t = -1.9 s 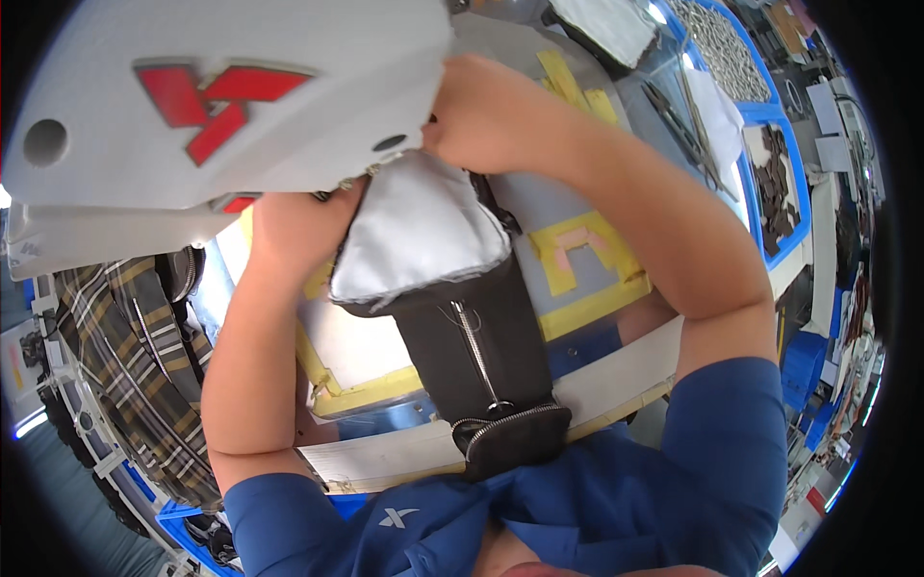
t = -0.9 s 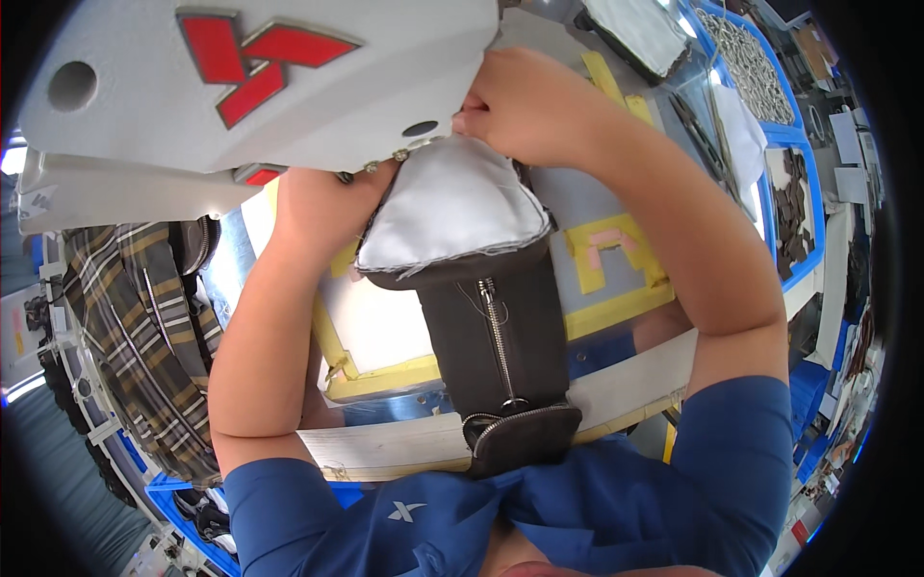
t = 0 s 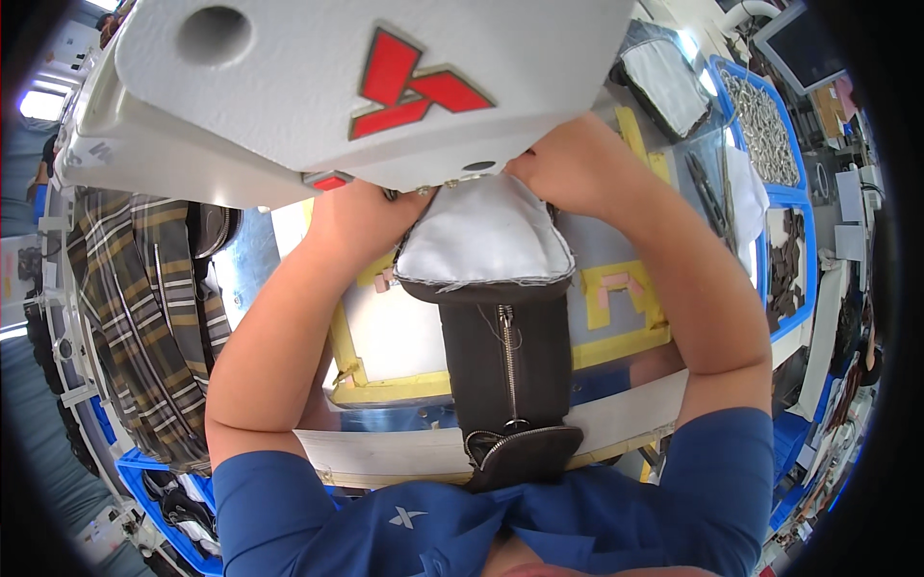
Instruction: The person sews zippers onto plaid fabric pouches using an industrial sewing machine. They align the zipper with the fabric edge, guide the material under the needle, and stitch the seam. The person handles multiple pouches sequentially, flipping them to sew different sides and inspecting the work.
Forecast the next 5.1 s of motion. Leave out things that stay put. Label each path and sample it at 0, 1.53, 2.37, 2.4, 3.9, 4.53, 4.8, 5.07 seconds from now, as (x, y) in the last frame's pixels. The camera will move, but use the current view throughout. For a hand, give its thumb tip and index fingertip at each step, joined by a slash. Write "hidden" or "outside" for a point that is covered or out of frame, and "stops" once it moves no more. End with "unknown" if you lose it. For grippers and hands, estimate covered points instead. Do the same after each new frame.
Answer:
black zippered pouch panel with white-lined pockets: (505, 317) (489, 343) (477, 348) (477, 348) (490, 316) (514, 312) (569, 296) (796, 388)
right hand: (500, 153)/(523, 159) (506, 159)/(514, 152) (492, 160)/(507, 158) (491, 159)/(505, 157) (512, 162)/(523, 158) (572, 224)/(549, 182) (652, 242)/(651, 190) unknown

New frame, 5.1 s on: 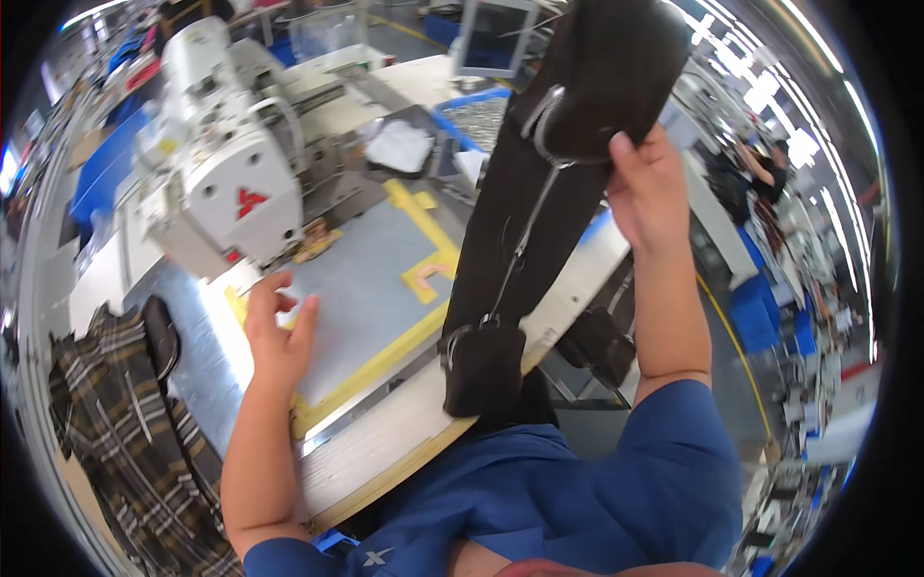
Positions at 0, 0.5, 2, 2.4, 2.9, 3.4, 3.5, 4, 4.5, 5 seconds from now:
black zippered pouch panel with white-lined pockets: (534, 216) (733, 246) (624, 290) stops
plaid and black fabric panel with zipper: (118, 453) (118, 453) (118, 453) (136, 463) (126, 461) (122, 457) (117, 461) (303, 363) (363, 337) (358, 327)
left hand: (308, 302)/(287, 279) (294, 297)/(281, 275) (108, 454)/(109, 467) (115, 447)/(106, 460) (108, 455)/(104, 469) (103, 455)/(108, 475) (93, 456)/(101, 477) (308, 385)/(293, 401) (345, 310)/(331, 273) (357, 333)/(356, 305)
right hand: (617, 138)/(604, 102) (811, 220)/(813, 193) (507, 258)/(506, 253) (487, 269)/(484, 268) (477, 280)/(479, 276) (468, 287)/(471, 282) (465, 288)/(469, 282) (358, 436)/(317, 343) (374, 327)/(351, 289) (337, 241)/(327, 222)

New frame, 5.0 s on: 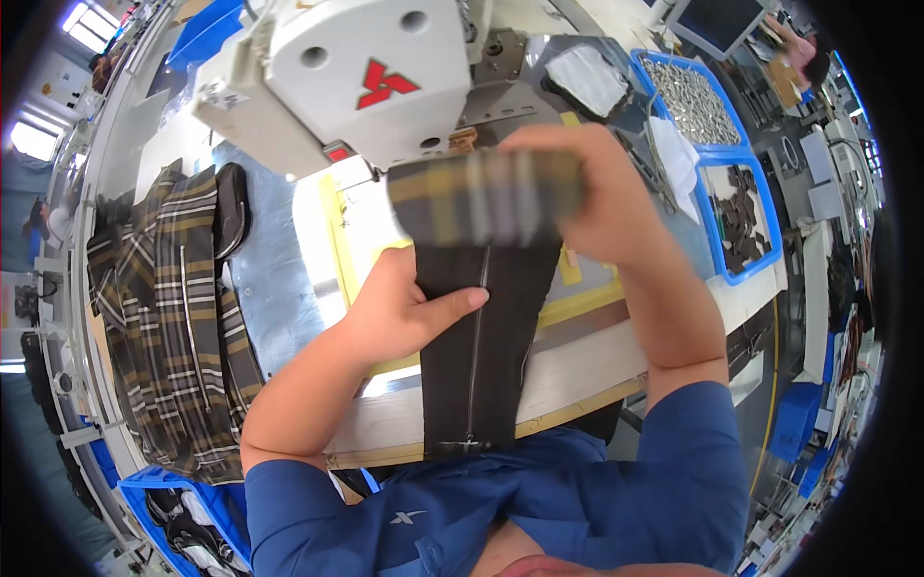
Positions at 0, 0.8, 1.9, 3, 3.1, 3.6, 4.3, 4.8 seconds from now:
plaid and black fabric panel with zipper: (481, 288) (460, 286) (435, 295) (443, 326) (442, 325) (466, 381) (462, 323) (476, 351)
left hand: (476, 293)/(488, 258) (460, 319)/(443, 288) (439, 353)/(457, 349) (453, 374)/(466, 394) (453, 375)/(463, 397) (437, 359)/(446, 358) (425, 355)/(430, 341) (448, 355)/(449, 350)
right hand: (497, 174)/(488, 142) (471, 299)/(446, 239) (455, 314)/(434, 258) (496, 336)/(481, 322) (496, 334)/(484, 321) (487, 340)/(480, 324) (499, 355)/(491, 346) (501, 352)/(495, 345)

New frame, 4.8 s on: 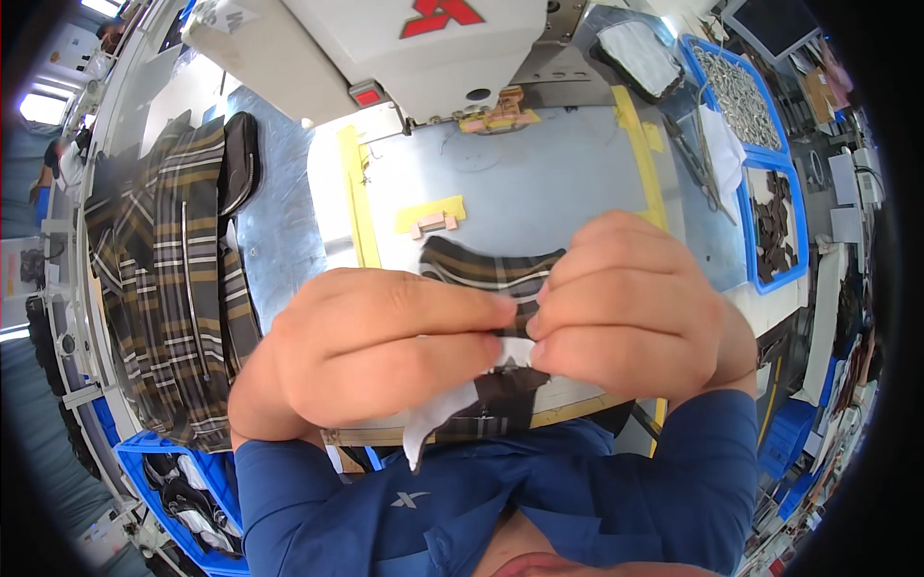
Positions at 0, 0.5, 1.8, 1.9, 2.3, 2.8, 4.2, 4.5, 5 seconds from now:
plaid and black fabric panel with zipper: (505, 339) (509, 348) (527, 273) (527, 279) (525, 256) (523, 252) (520, 273) (529, 274) (529, 263)
small dark leather tab: hidden hidden hidden hidden hidden hidden (780, 177) (557, 137) (508, 143)
left hand: (483, 351)/(487, 348) (497, 406)/(503, 331) (513, 266)/(496, 159) (513, 268)/(497, 159) (511, 272)/(499, 161) (509, 273)/(499, 160) (497, 218)/(498, 154) (508, 225)/(509, 176) (515, 238)/(516, 200)
right hand: (544, 351)/(542, 345) (543, 321)/(540, 332) (515, 145)/(533, 137) (517, 145)/(536, 138) (524, 143)/(544, 137) (517, 200)/(513, 163) (777, 175)/(779, 174) (575, 140)/(583, 135) (533, 167)/(521, 145)

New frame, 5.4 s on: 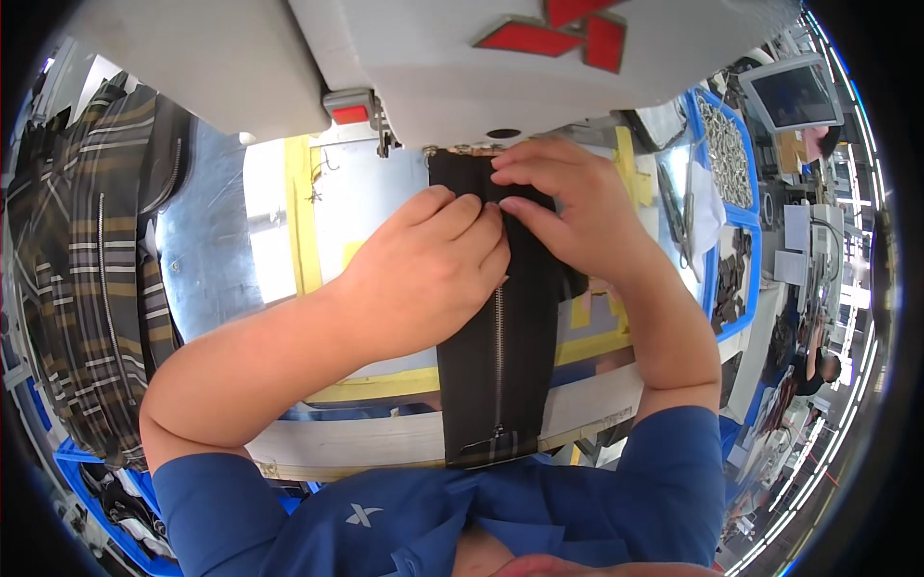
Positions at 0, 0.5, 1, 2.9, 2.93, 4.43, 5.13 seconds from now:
plaid and black fabric panel with zipper: (500, 310) (499, 311) (497, 319) (451, 319) (448, 318) (500, 316) (501, 311)
silver metal D-ring: hidden hidden hidden (717, 188) (717, 188) (498, 185) (499, 186)
left hand: (480, 282)/(492, 241) (484, 276)/(486, 207) (481, 276)/(478, 198) (452, 259)/(433, 178) (452, 259)/(435, 177) (483, 304)/(491, 201) (486, 292)/(490, 193)
right hand: (514, 202)/(503, 177) (516, 201)/(501, 181) (519, 211)/(506, 193) (726, 183)/(729, 183) (726, 189)/(729, 189) (512, 180)/(521, 168) (521, 198)/(516, 177)

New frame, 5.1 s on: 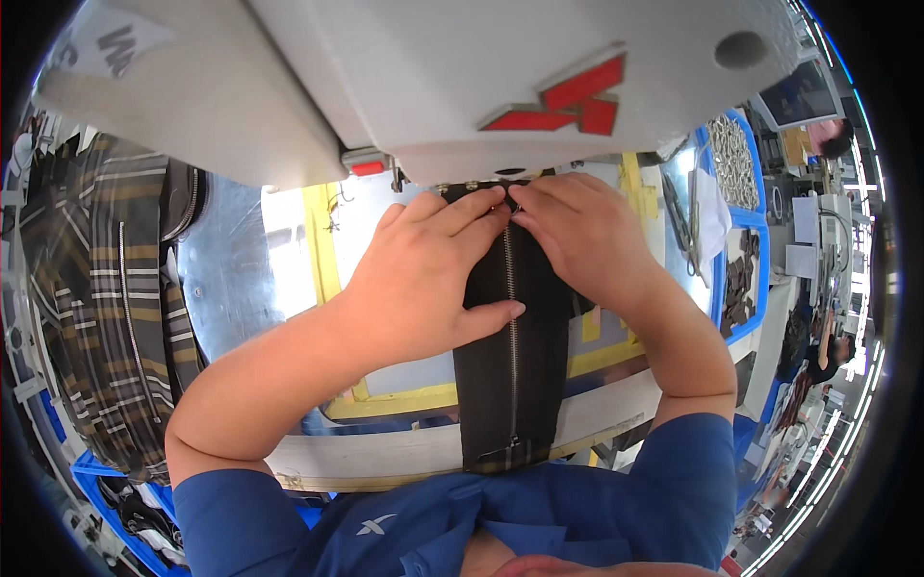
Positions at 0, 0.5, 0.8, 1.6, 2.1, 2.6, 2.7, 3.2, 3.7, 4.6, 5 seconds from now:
plaid and black fabric panel with zipper: (513, 326) (510, 323) (511, 325) (475, 321) (472, 322) (475, 326) (475, 325) (479, 324) (478, 334) (476, 322) (473, 324)
silver metal D-ring: (507, 206) (499, 207) (503, 206) hidden hidden hidden hidden hidden hidden (457, 186) (457, 186)
left hand: (498, 308)/(498, 214) (487, 303)/(490, 214) (486, 296)/(487, 212) (471, 276)/(453, 196) (468, 272)/(448, 200) (476, 286)/(459, 192) (478, 292)/(455, 191) (485, 333)/(447, 197) (479, 320)/(452, 187) (435, 285)/(406, 191) (182, 214)/(172, 213)
right hand: (528, 217)/(522, 197) (527, 220)/(517, 194) (529, 215)/(514, 189) (493, 207)/(481, 185) (487, 216)/(480, 188) (483, 237)/(482, 189) (475, 249)/(478, 193) (463, 290)/(480, 189) (459, 288)/(483, 182) (468, 284)/(485, 178) (453, 278)/(480, 175)

